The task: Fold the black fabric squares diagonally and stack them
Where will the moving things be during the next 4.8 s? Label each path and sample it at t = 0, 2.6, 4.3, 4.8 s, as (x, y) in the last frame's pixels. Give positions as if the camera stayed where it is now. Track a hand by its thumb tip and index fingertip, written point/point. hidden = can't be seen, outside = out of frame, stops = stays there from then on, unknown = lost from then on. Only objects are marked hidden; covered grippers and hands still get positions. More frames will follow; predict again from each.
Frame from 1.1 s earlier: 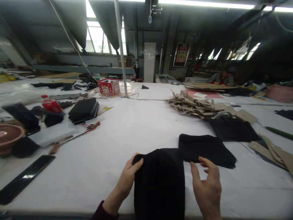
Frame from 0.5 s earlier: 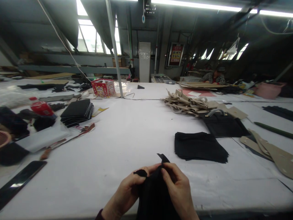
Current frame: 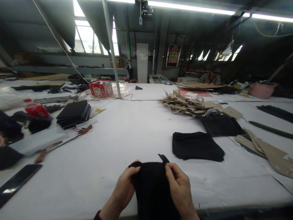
long black fabric piece: (153, 189) (182, 174) (125, 188) (130, 189)
left hand: (140, 167)/(142, 164) (144, 168)/(140, 154) (118, 163)/(112, 169) (124, 163)/(124, 161)
right hand: (166, 166)/(164, 170) (207, 166)/(206, 168) unknown

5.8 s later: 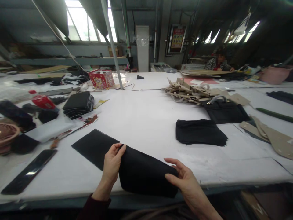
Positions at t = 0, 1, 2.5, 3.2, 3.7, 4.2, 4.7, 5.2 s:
long black fabric piece: (146, 173) (149, 179) (138, 164) stops
left hand: (126, 146)/(123, 146) (124, 146)/(126, 150) (152, 169)/(150, 164) (156, 174)/(151, 166) (156, 172)/(148, 160) (157, 173)/(151, 164) (156, 174)/(149, 166) (157, 177)/(151, 166)

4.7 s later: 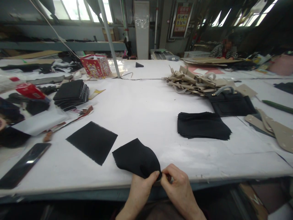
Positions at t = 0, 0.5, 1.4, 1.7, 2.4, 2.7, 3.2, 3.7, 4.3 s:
long black fabric piece: (137, 159) (137, 159) (138, 160) (138, 159) (139, 161) (139, 160) (139, 161) (143, 160) (145, 159)
left hand: (156, 170)/(149, 162) (158, 174)/(152, 162) (159, 175)/(153, 164) (161, 176)/(154, 162) (161, 177)/(154, 165) (161, 178)/(154, 165) (161, 178)/(154, 167) (156, 167)/(153, 160) (157, 168)/(153, 160)
right hand: (166, 174)/(165, 181) (165, 175)/(163, 182) (170, 169)/(168, 174) (165, 174)/(163, 178) (166, 164)/(168, 173) (164, 168)/(165, 175) (163, 171)/(165, 176) (166, 165)/(167, 172) (165, 166)/(165, 167)

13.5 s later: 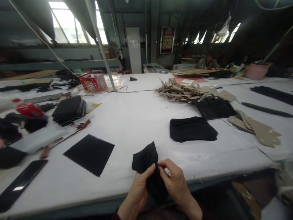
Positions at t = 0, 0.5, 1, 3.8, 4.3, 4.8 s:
long black fabric piece: (150, 169) (148, 169) (143, 165) hidden (158, 189) (157, 183)
left hand: (154, 163)/(153, 160) (152, 163)/(146, 157) (154, 163)/(148, 157) unknown

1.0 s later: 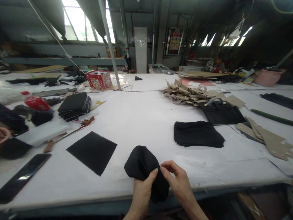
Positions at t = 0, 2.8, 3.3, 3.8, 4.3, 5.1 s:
long black fabric piece: (146, 169) hidden (161, 196) (160, 190) (156, 184) (161, 185)

